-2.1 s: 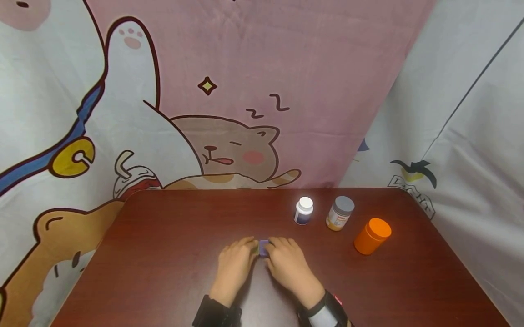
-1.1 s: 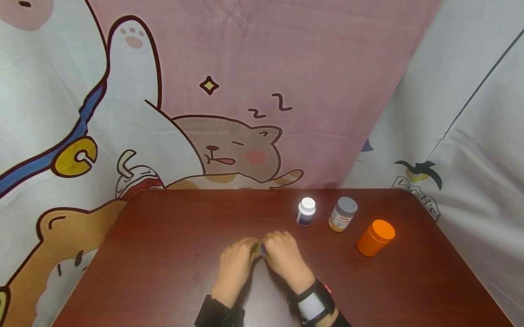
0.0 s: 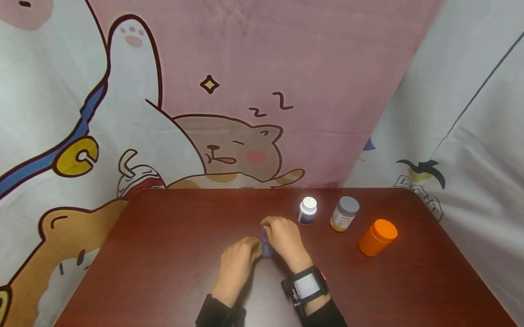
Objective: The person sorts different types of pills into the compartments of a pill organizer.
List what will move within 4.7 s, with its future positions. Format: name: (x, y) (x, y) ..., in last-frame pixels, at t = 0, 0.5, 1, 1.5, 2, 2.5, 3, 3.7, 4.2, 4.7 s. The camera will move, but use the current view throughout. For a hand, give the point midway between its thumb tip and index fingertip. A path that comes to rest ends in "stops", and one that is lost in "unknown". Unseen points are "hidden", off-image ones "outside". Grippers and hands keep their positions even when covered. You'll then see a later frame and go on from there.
gray labeled pill bottle: (342, 217) (342, 217) (342, 217) (339, 218) (338, 217) (336, 223) (329, 235) (300, 261) (274, 283) (265, 291)
gray bottle cap with orange inside: (350, 204) (350, 204) (350, 204) (345, 204) (345, 204) (343, 209) (334, 221) (305, 248) (278, 274) (267, 286)
left hand: (258, 251) (258, 251) (258, 251) (258, 251) (258, 251) (259, 251) (258, 254) (268, 268) (270, 282) (273, 299)
right hand: (261, 228) (265, 228) (304, 215) (342, 201) (346, 205) (342, 209) (332, 221) (300, 249) (272, 276) (259, 293)

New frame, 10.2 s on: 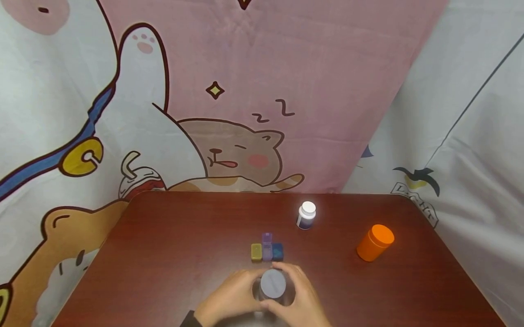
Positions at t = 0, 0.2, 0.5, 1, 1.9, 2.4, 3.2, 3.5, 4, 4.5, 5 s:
right hand: (264, 287) (268, 285) (268, 287) (268, 286) (269, 287) (266, 288) (273, 279) (271, 279) (268, 288) (268, 293) (265, 287)

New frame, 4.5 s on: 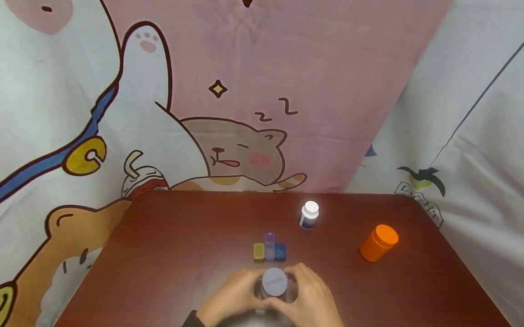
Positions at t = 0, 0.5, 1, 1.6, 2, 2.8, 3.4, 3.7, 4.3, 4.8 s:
right hand: (271, 293) (268, 287) (273, 282) (273, 286) (270, 285) (280, 289) (266, 287) (265, 285) (266, 284) (269, 287)

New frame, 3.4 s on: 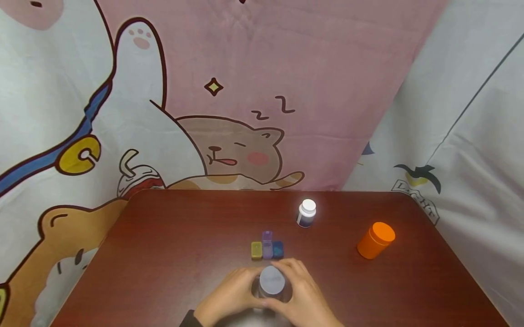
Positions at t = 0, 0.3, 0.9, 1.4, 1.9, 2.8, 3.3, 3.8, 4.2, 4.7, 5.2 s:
gray bottle cap with orange inside: (273, 280) (273, 280) (273, 281) (271, 282) (271, 283) (273, 279) (272, 280) (272, 280) (273, 279) (293, 270) (318, 262)
right hand: (263, 286) (262, 285) (263, 283) (266, 286) (266, 287) (263, 283) (264, 285) (266, 283) (269, 282) (288, 273) (315, 266)

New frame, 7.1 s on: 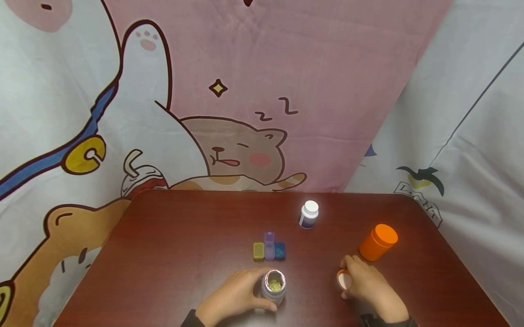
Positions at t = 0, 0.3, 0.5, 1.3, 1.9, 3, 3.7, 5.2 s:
gray labeled pill bottle: (273, 288) (274, 288) (274, 289) (271, 289) (285, 271) (290, 239) (283, 247) (279, 244)
left hand: (276, 295) (273, 295) (267, 291) (251, 261) (247, 258) (247, 249) (257, 253) (257, 253)
right hand: (342, 287) (328, 280) (306, 286) (268, 291) (282, 274) (288, 243) (280, 245) (281, 244)

